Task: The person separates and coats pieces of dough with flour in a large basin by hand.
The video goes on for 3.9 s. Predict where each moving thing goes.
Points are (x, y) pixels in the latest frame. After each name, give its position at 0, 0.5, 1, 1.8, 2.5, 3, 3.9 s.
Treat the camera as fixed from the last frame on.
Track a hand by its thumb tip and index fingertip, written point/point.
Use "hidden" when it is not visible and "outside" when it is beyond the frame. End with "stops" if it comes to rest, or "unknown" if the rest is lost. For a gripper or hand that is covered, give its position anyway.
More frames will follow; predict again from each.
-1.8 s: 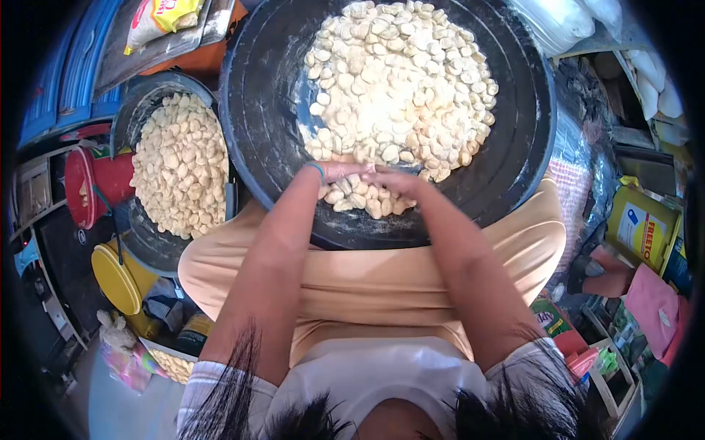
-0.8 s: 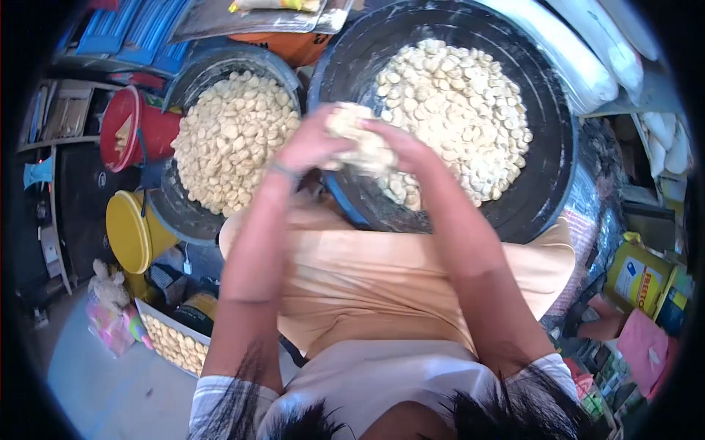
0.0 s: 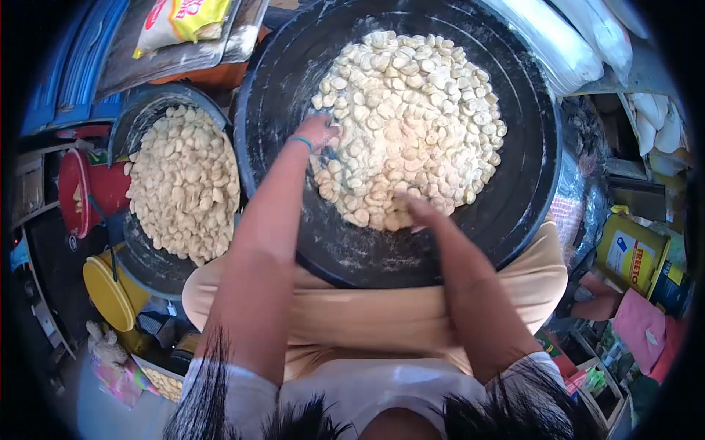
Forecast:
clump of stuck dough pieces: hidden hidden hidden hidden (354, 214) (404, 265) (429, 259)
left hand: (340, 133)/(328, 124) (385, 214)/(370, 205) (273, 117)/(261, 85) (262, 107)/(261, 90) (344, 175)/(340, 153) (409, 275)/(391, 235) (432, 285)/(441, 247)
right hand: (398, 193)/(399, 204) (408, 65)/(433, 49) (420, 86)/(434, 57) (335, 110)/(344, 81) (368, 240)/(352, 196) (421, 275)/(416, 252) (443, 257)/(433, 229)

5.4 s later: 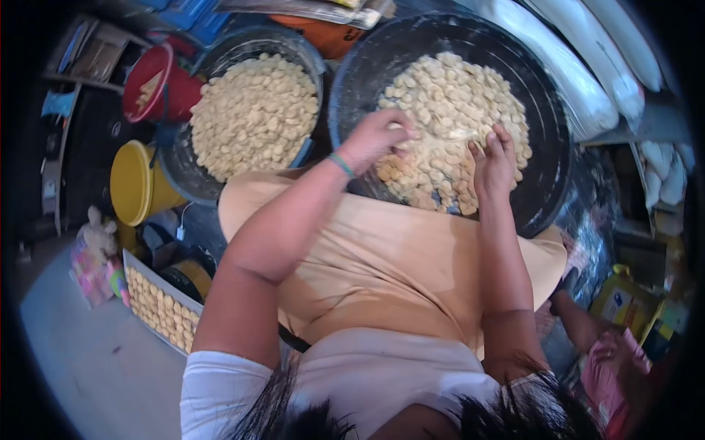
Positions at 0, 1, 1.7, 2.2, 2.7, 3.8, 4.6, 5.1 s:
clump of stuck dough pieces: (446, 136) (419, 144) hidden hidden hidden hidden hidden hidden
clump of stuck dough pieces: hidden hidden hidden hidden (427, 144) (440, 156) hidden hidden
clump of stuck dough pieces: hidden hidden hidden hidden hidden hidden (408, 145) (431, 159)
left hand: (412, 133)/(410, 131) (416, 144)/(414, 145) (389, 146)/(381, 145) (384, 155)/(388, 142) (422, 159)/(418, 151) (424, 152)/(424, 143) (414, 132)/(416, 133) (438, 150)/(443, 145)
right hand: (490, 134)/(495, 127) (496, 129)/(488, 125) (441, 202)/(447, 204) (415, 168)/(408, 183) (428, 149)/(427, 138) (453, 158)/(452, 154) (437, 159)/(438, 156) (442, 159)/(450, 153)

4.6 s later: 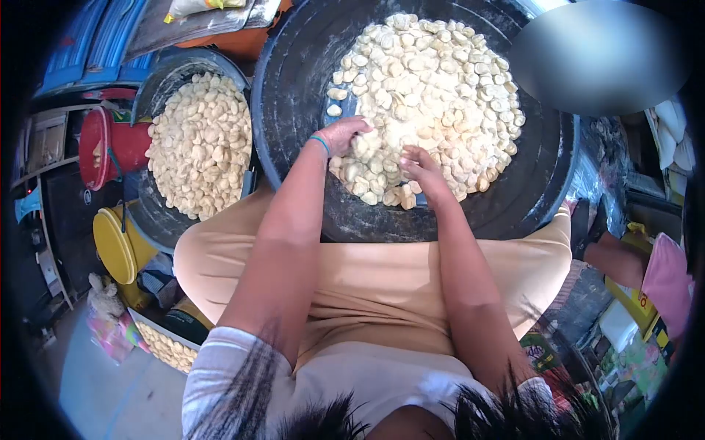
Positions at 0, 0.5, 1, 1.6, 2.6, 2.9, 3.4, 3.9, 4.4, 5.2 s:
clump of stuck dough pieces: (366, 143) (385, 173) (378, 181) (433, 204) hidden hidden hidden hidden hidden hidden
left hand: (370, 126)/(374, 125) (388, 165)/(397, 151) (391, 179)/(392, 175) (430, 174)/(446, 172) (306, 191)/(291, 178) (305, 191)/(294, 181) (304, 191)/(296, 183) (302, 176)/(274, 147) (279, 144)/(265, 118) (278, 138)/(270, 118)
right hand: (402, 158)/(404, 150) (400, 169)/(410, 156) (472, 197)/(480, 166) (436, 203)/(439, 187) (406, 230)/(408, 199) (397, 254)/(377, 207) (386, 270)/(352, 220) (410, 214)/(418, 190) (405, 171)/(425, 187) (326, 70)/(332, 68)

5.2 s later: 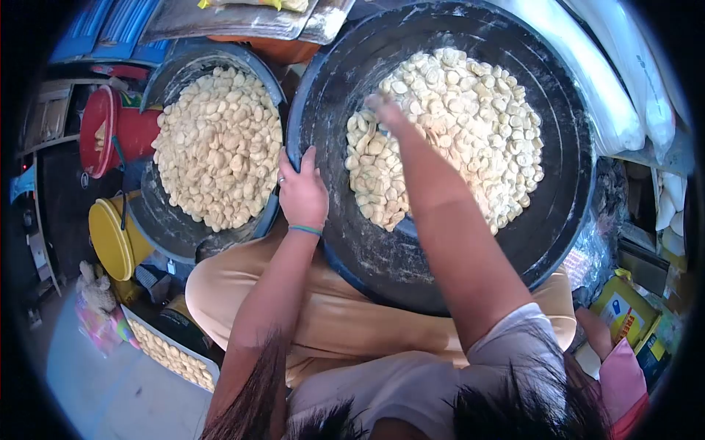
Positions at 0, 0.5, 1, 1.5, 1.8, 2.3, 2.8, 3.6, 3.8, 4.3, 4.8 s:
stretchy dough piece: hidden hidden hidden hidden hidden hidden (360, 153) (345, 164) (346, 169) (353, 163) (359, 158)
left hand: (316, 170)/(310, 147) (316, 171)/(315, 154) (312, 175)/(313, 157) (314, 171)/(313, 155) (313, 170)/(312, 155) (313, 168)/(314, 153) (316, 166)/(313, 146) (337, 176)/(335, 163) (335, 177)/(332, 168) (336, 171)/(328, 170) (335, 167)/(325, 169)
right hand: (367, 96)/(371, 92) (412, 187)/(414, 160) (381, 196)/(375, 185) (410, 172)/(408, 154) (410, 176)/(410, 164) (415, 169)/(414, 156) (357, 163)/(360, 147) (339, 168)/(344, 156) (345, 168)/(351, 158) (372, 150)/(371, 145) (383, 148)/(384, 140)

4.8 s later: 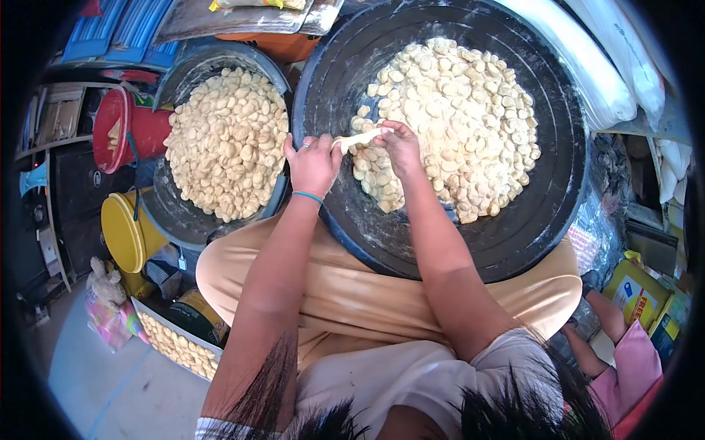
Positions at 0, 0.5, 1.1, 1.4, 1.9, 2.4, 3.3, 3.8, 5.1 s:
large black basin: (441, 133) (442, 132) (442, 137) (442, 138) (442, 138) (442, 138) (447, 121) (447, 120) (446, 142)
stretchy dough piece: (359, 137) (335, 147) hidden hidden hidden hidden hidden hidden hidden
left hand: (337, 144)/(328, 147) (333, 148)/(331, 138) (340, 146)/(330, 141) (349, 148)/(337, 132) (384, 118)/(380, 99) (389, 125)/(374, 123) (349, 74)/(347, 57) (344, 80)/(338, 64) (391, 199)/(393, 177)
right hand: (382, 130)/(382, 122) (338, 153)/(339, 147) (425, 137)/(428, 138) (386, 138)/(387, 128) (407, 226)/(395, 215) (410, 163)/(390, 162) (390, 142)/(383, 130) (361, 158)/(355, 145) (455, 152)/(448, 139)

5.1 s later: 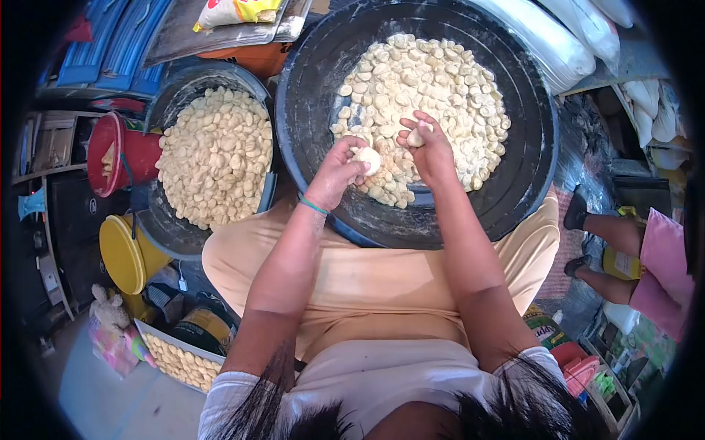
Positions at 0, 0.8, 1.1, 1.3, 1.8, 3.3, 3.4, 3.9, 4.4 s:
large black basin: (416, 119) (416, 119) (416, 119) (416, 119) (416, 119) (431, 134) stops
rounded dough lump: (367, 161) (361, 149) (372, 150) (374, 145) hidden hidden hidden hidden hidden
left hand: (369, 167)/(368, 149) (357, 142)/(360, 132) (362, 148)/(363, 139) (366, 147)/(367, 138) (355, 172)/(352, 169) (338, 241)/(335, 234) (340, 243)/(337, 238) (345, 235)/(344, 231) (344, 241)/(343, 233)
right hand: (420, 120)/(414, 112) (366, 154)/(368, 136) (372, 149)/(369, 138) (374, 147)/(372, 134) (373, 166)/(383, 153) (371, 258)/(369, 226) stops

